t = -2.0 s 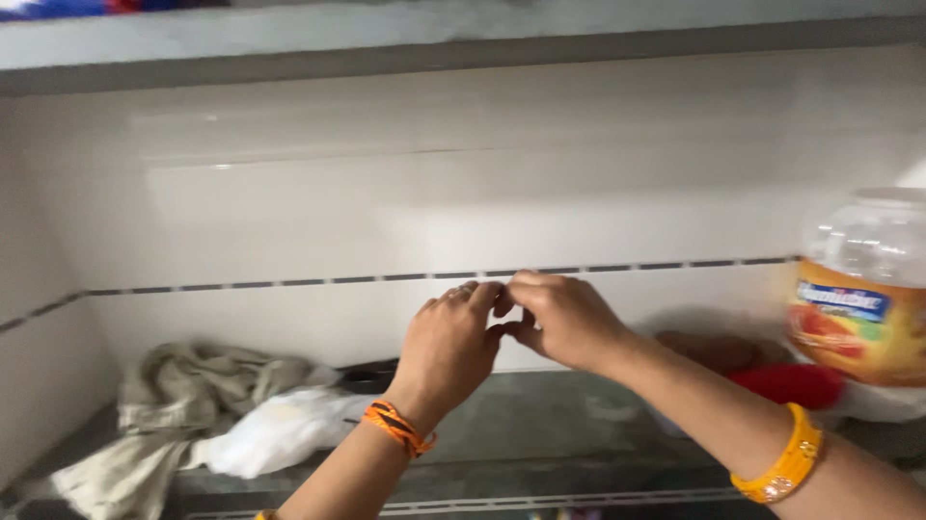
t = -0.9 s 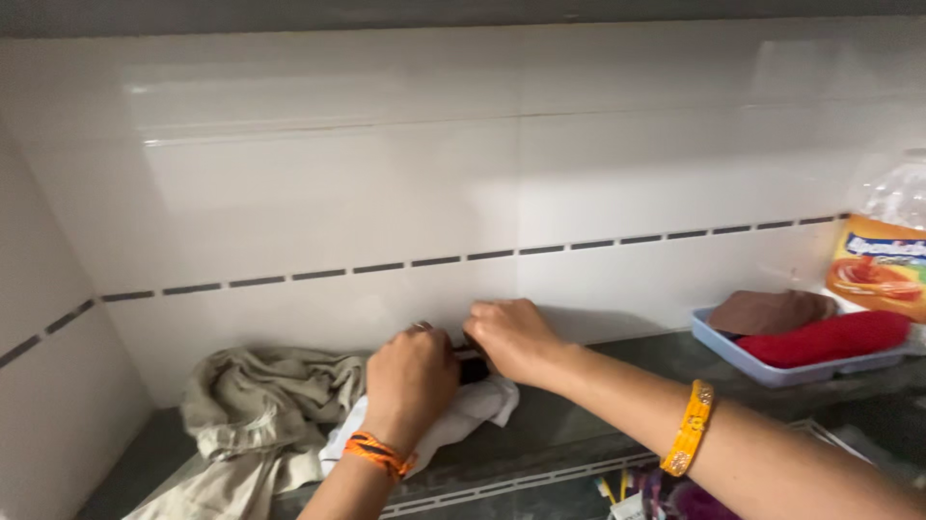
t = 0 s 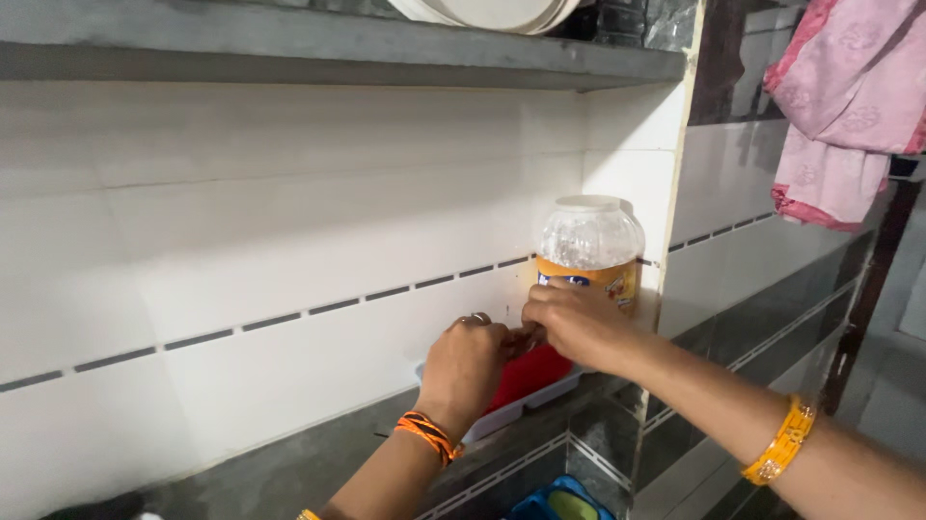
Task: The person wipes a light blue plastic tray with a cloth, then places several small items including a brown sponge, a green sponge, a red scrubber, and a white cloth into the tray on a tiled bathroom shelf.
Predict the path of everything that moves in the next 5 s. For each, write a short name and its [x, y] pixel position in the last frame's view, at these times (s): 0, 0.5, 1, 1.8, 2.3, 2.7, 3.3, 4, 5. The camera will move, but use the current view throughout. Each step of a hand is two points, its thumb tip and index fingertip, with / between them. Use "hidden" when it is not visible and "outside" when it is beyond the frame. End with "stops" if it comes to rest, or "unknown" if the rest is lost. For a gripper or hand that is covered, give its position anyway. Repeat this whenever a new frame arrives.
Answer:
thick black hair band: [95, 510] [95, 510] [95, 510] outside [59, 506] [272, 386] [514, 313] [520, 324] [510, 321]
left hand: [510, 343]/[501, 347] [494, 349]/[508, 345] [483, 338]/[465, 330] outside outside/[8, 485] [234, 423]/[215, 428] [485, 342]/[493, 296] [500, 336]/[506, 305] [502, 348]/[508, 336]
right hand: [553, 326]/[534, 326] [542, 333]/[529, 337] [490, 328]/[481, 320] outside [60, 512]/[46, 497] [276, 380]/[255, 361] [540, 318]/[526, 310] [537, 323]/[525, 319] [550, 333]/[528, 317]

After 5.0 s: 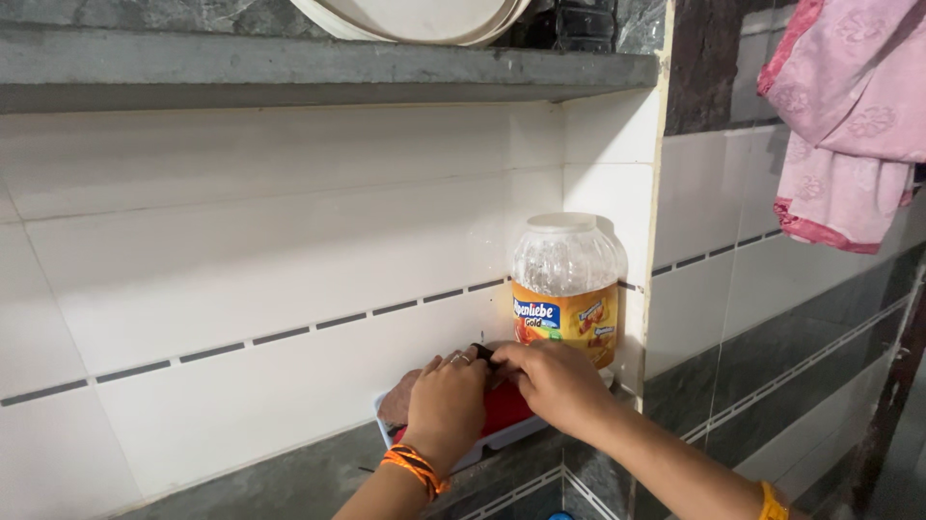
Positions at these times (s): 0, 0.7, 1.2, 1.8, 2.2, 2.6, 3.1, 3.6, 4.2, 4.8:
white cloth: outside outside outside outside [291, 380] [473, 352] [459, 368] [469, 380] stops
left hand: [473, 387]/[481, 373] [258, 443]/[261, 406] outside outside [239, 436]/[240, 358] [433, 391]/[434, 336] [450, 429]/[444, 366] [477, 377]/[454, 357] [498, 416]/[442, 348] [494, 411]/[445, 355]
right hand: [520, 374]/[497, 356] [274, 440]/[269, 418] outside outside [368, 367]/[352, 331] [529, 356]/[516, 326] [522, 386]/[505, 350] [477, 351]/[460, 329] [464, 345]/[460, 342] [458, 345]/[462, 341]

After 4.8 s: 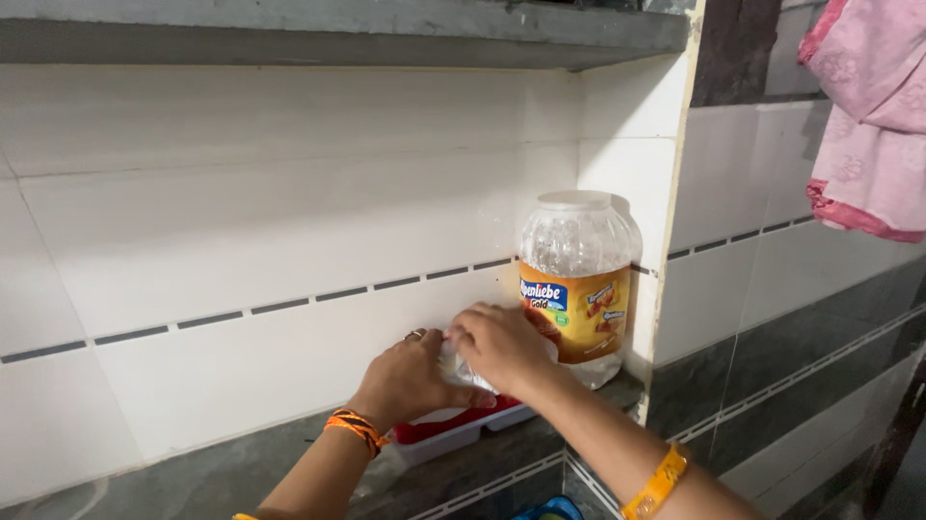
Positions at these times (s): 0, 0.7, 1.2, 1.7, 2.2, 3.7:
left hand: [485, 405]/[441, 343] [489, 416]/[447, 328] [472, 383]/[443, 325] [467, 377]/[444, 322] [443, 371]/[441, 326] [445, 391]/[444, 333]
right hand: [454, 334]/[459, 330] [456, 343]/[456, 322] [474, 361]/[457, 328] [480, 359]/[468, 328] [470, 359]/[459, 333] [505, 367]/[496, 337]

